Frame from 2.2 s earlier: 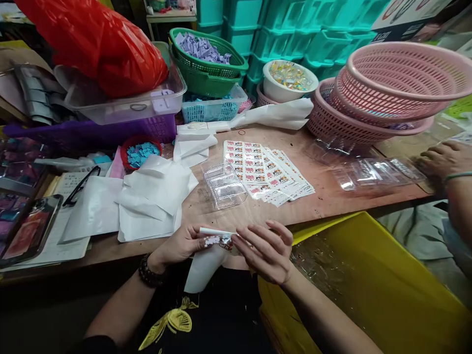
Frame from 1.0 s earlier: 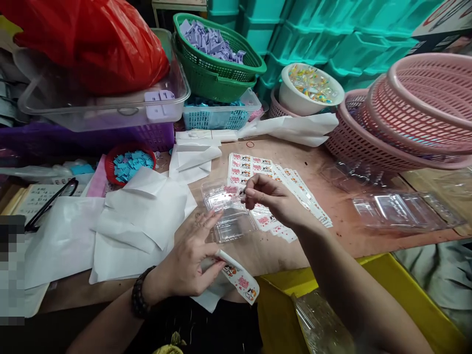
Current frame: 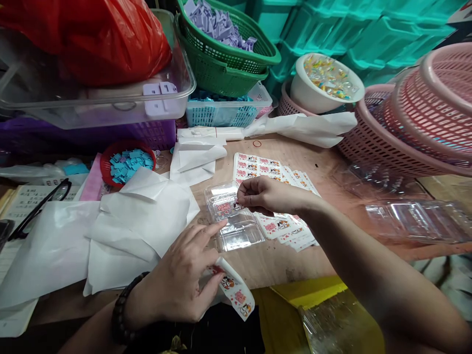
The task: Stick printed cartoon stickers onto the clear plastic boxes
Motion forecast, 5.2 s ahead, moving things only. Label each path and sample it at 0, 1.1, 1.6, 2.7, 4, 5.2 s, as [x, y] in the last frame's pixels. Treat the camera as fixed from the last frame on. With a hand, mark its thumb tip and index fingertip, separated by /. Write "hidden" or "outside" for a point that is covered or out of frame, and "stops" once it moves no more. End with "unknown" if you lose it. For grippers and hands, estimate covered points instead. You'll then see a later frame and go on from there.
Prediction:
nearly empty sticker backing sheet: [226, 288] [215, 290] [210, 297] [205, 310] outside [216, 306]
clear plastic box: [225, 203] [225, 201] [224, 201] [223, 194] [221, 188] [221, 188]
clear plastic box: [237, 226] [232, 224] [233, 228] [232, 233] [237, 277] [229, 225]
small cartoon sticker: [230, 207] [227, 204] [225, 201] [227, 198] [223, 194] [223, 194]
small cartoon sticker: [223, 279] [219, 267] [217, 266] [206, 282] [239, 350] [231, 221]
small cartoon sticker: [242, 303] [240, 294] [240, 302] [234, 331] hidden hidden
left hand: [216, 270]/[218, 274] [215, 256]/[209, 262] [213, 257]/[213, 261] [207, 277]/[210, 269] outside/[231, 341] [206, 284]/[209, 286]
right hand: [235, 205]/[243, 204] [241, 219]/[249, 218] [236, 216]/[244, 214] [236, 224]/[242, 235] outside [232, 218]/[245, 223]

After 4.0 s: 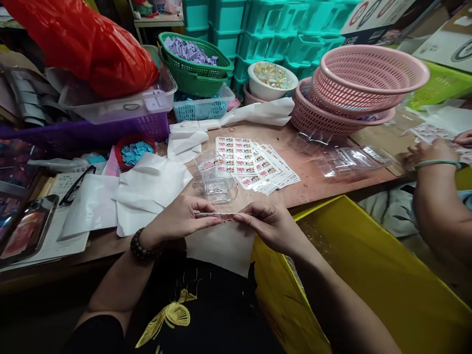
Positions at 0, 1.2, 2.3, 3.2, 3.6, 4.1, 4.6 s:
nearly empty sticker backing sheet: [220, 239] [213, 221] [215, 226] [220, 224] [218, 229] [219, 234] [127, 180]
clear plastic box: [218, 182] [212, 163] [213, 166] [218, 176] stops
small cartoon sticker: [223, 216] [216, 170] [213, 165] [219, 175] stops
small cartoon sticker: hidden hidden hidden hidden hidden [217, 199] [233, 176]
left hand: [221, 221]/[220, 220] [204, 203]/[205, 205] [207, 209]/[208, 210] [212, 203]/[214, 202] [214, 203]/[213, 203] [216, 212]/[217, 215] [120, 164]/[81, 142]
right hand: [232, 215]/[235, 223] [216, 168]/[226, 170] [214, 171]/[221, 172] [219, 200]/[221, 202] [228, 221]/[230, 192] [229, 201]/[225, 201] [237, 179]/[243, 183]

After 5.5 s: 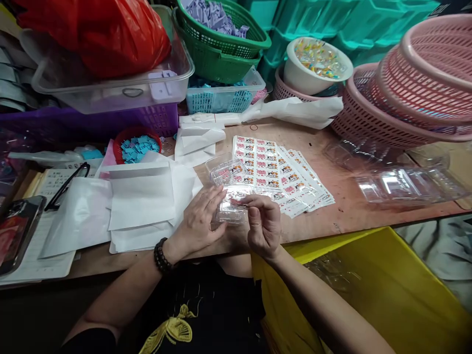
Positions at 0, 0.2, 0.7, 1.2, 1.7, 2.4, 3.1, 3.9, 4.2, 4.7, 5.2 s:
clear plastic box: [224, 172] [224, 172] [224, 172] [224, 172] [224, 172] [224, 172] [224, 172] [224, 172] [224, 172] [224, 173] [229, 186]
clear plastic box: [237, 193] [237, 193] [237, 193] [237, 193] [237, 193] [237, 193] [237, 193] [237, 193] [237, 193] [233, 192] [231, 200]
small cartoon sticker: [239, 204] [244, 209] [241, 215] [232, 213] [232, 212] [232, 212] [234, 216] [237, 215] [236, 205] hidden hidden
left hand: [224, 220]/[228, 191] [227, 221]/[229, 188] [221, 225]/[220, 199] [218, 223]/[219, 203] [215, 219]/[221, 202] [213, 220]/[226, 210] [213, 220]/[229, 212] [218, 224]/[228, 212] [210, 196]/[188, 167] [221, 168]/[201, 156] [224, 176]/[209, 157]
right hand: [253, 210]/[249, 210] [260, 214]/[258, 212] [253, 212]/[260, 217] [236, 209]/[248, 214] [234, 209]/[247, 212] [231, 209]/[247, 213] [238, 213]/[250, 201] [252, 225]/[255, 221] [261, 200]/[264, 214] [260, 197]/[259, 208] [245, 193]/[242, 177]

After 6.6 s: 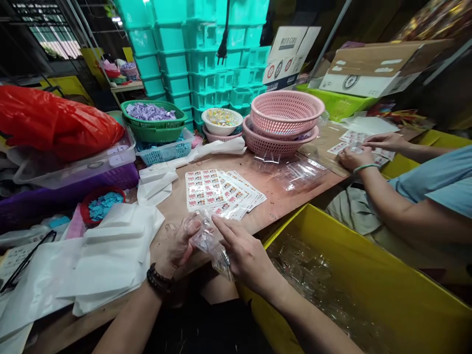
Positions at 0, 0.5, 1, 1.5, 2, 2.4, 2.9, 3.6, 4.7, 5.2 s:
full cartoon sticker sheet: [204, 188] [204, 188] [204, 188] [204, 188] [204, 188] [204, 188] [204, 188] [204, 188] [212, 214] [220, 258]
clear plastic box: [204, 231] [235, 223] [252, 246] [263, 252] [247, 237] [196, 237] [195, 256] hidden hidden hidden
clear plastic box: [213, 245] [245, 236] [268, 258] [279, 267] [255, 253] [201, 248] [201, 266] hidden hidden hidden
clear plastic box: [223, 262] [244, 246] [263, 265] [275, 278] [297, 274] hidden hidden hidden hidden hidden
clear plastic box: hidden hidden hidden hidden hidden hidden hidden [159, 238] [169, 238] [169, 238]
left hand: [201, 223]/[205, 215] [244, 218]/[240, 215] [258, 235]/[256, 233] [269, 255]/[263, 234] [254, 258]/[244, 224] [199, 246]/[195, 218] [184, 293]/[202, 231] [143, 256]/[144, 233] [178, 263]/[184, 253] [205, 241]/[217, 243]
right hand: [226, 244]/[210, 219] [330, 272]/[315, 261] [323, 299]/[328, 298] [316, 279]/[320, 274] [293, 298]/[298, 245] [328, 352]/[338, 316] [228, 256]/[220, 231] [187, 228]/[193, 226] [219, 251]/[213, 224] [245, 294]/[224, 285]

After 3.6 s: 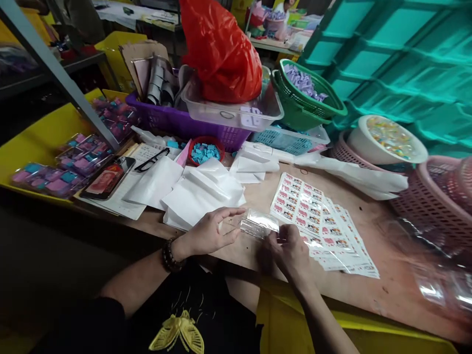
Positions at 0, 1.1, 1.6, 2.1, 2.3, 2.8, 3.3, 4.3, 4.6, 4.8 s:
full cartoon sticker sheet: [298, 204] [302, 237] [309, 300] [292, 304] [289, 311] [272, 338] [263, 349] [245, 308] [234, 233] [203, 194]
clear plastic box: [258, 226] [272, 236] stops
small cartoon sticker: hidden hidden hidden hidden hidden [305, 305] [310, 320] [279, 290] [366, 293] [353, 285]
left hand: [240, 231]/[248, 210] [293, 282]/[289, 270] [317, 278]/[310, 280] [285, 284]/[275, 225] [295, 299]/[310, 277] [299, 306]/[293, 297] [304, 312]/[301, 310] [305, 298]/[263, 295] [263, 207]/[239, 209] [241, 167]/[232, 171]
right hand: [273, 231]/[279, 234] [288, 277]/[296, 246] outside/[299, 328] [354, 322]/[337, 307] [330, 324]/[315, 306] [322, 318]/[316, 309] [322, 329]/[312, 317] [276, 327]/[257, 319] [365, 313]/[372, 303] [278, 242]/[309, 213]

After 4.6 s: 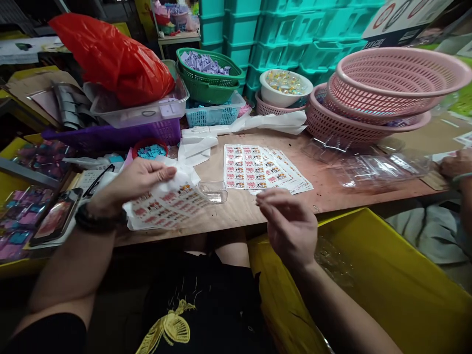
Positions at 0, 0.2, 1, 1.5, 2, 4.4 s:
full cartoon sticker sheet: [168, 202] [148, 188] [178, 185] [178, 185] [178, 185] hidden
clear plastic box: [212, 193] [212, 193] [211, 187] [216, 186] [219, 182] hidden
small cartoon sticker: [255, 194] [250, 193] [232, 191] [223, 190] [221, 186] hidden
left hand: [179, 171]/[172, 183] [172, 153]/[167, 159] [217, 176]/[214, 173] [206, 171]/[218, 177] [208, 175]/[216, 176] unknown
right hand: [259, 206]/[258, 198] [222, 196]/[235, 164] [251, 191]/[258, 162] [229, 183]/[237, 190] [227, 179]/[234, 185] [351, 268]/[359, 276]

